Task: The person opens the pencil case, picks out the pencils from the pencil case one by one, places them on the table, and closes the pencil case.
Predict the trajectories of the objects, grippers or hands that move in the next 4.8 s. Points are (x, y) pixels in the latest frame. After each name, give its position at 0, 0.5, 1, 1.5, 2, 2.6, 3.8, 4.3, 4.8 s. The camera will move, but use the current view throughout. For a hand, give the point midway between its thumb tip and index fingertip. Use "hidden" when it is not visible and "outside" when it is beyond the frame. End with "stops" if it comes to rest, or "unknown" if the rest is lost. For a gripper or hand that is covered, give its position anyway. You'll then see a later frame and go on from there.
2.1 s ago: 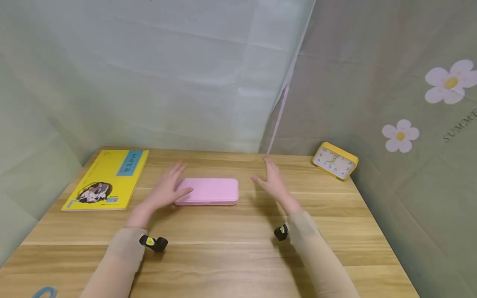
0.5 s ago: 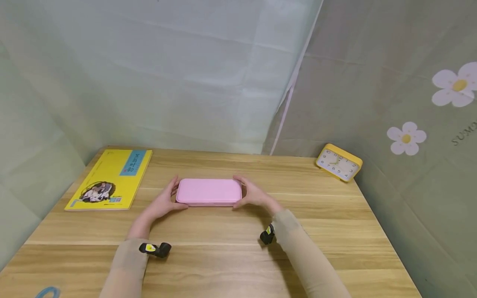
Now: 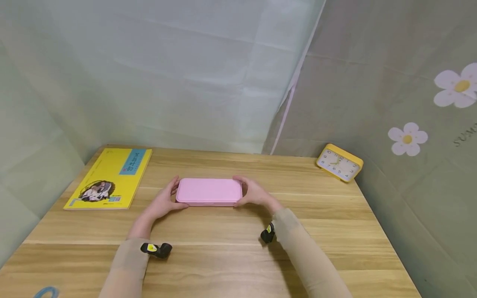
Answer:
pink pencil case: (209, 192) (209, 192) (209, 192) (209, 191) (209, 191) (209, 191) (210, 181) stops
right hand: (226, 192) (225, 192) (226, 192) (226, 189) (226, 187) (226, 182) (231, 159) (231, 166) (231, 166)

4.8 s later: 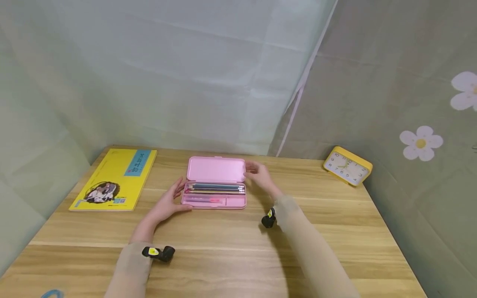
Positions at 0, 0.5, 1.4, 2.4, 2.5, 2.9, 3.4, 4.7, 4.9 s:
right hand: (236, 169) (237, 165) (230, 187) (228, 191) stops

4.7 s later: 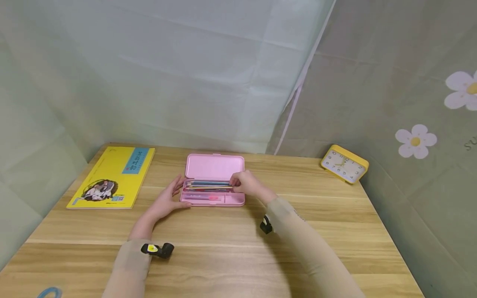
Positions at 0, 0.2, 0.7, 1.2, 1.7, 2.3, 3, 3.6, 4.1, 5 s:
yellow pencil: (213, 188) (213, 188) (214, 187) (216, 187) (237, 177) (273, 178) (276, 184) stops
right hand: (224, 188) (224, 188) (225, 187) (227, 186) (249, 178) (282, 181) (285, 186) (285, 186) (283, 185) (245, 171)

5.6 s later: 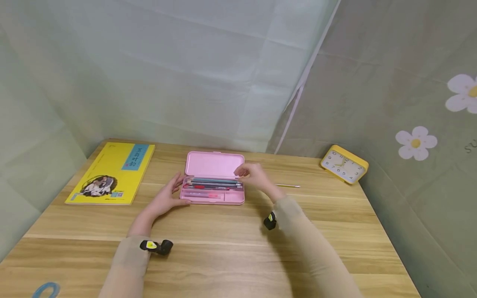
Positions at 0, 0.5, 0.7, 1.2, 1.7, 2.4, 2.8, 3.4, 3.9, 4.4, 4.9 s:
black pencil: (214, 183) (214, 183) (214, 183) (214, 183) (213, 183) (214, 182) (222, 178) (261, 174) (279, 180) (278, 187) (278, 188)
right hand: (228, 178) (224, 185) (224, 187) (223, 187) (223, 186) (224, 183) (235, 179) (269, 177) (286, 184) (285, 188) (284, 190)

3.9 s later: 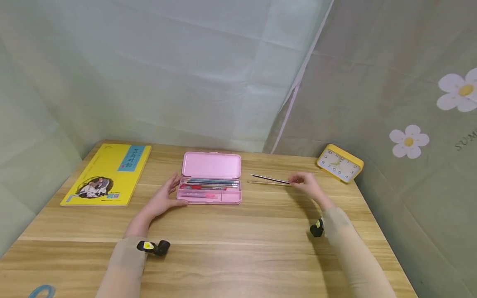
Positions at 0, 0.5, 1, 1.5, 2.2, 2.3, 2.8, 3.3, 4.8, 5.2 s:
right hand: (282, 183) (281, 187) (280, 189) (280, 190) (280, 188) (279, 186) (261, 174) (235, 174) (220, 185) (221, 184)

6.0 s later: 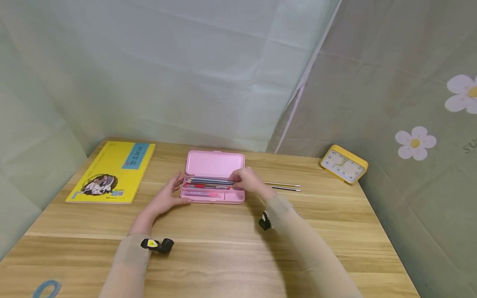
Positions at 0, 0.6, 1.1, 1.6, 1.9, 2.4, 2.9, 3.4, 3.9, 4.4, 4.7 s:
teal pencil: (215, 179) (215, 179) (215, 179) (215, 179) (215, 179) (215, 179) (215, 179) (214, 179) (214, 180) (215, 179) (221, 172)
right hand: (223, 184) (222, 184) (221, 183) (221, 183) (221, 183) (221, 183) (221, 183) (220, 183) (220, 183) (222, 179) (228, 173)

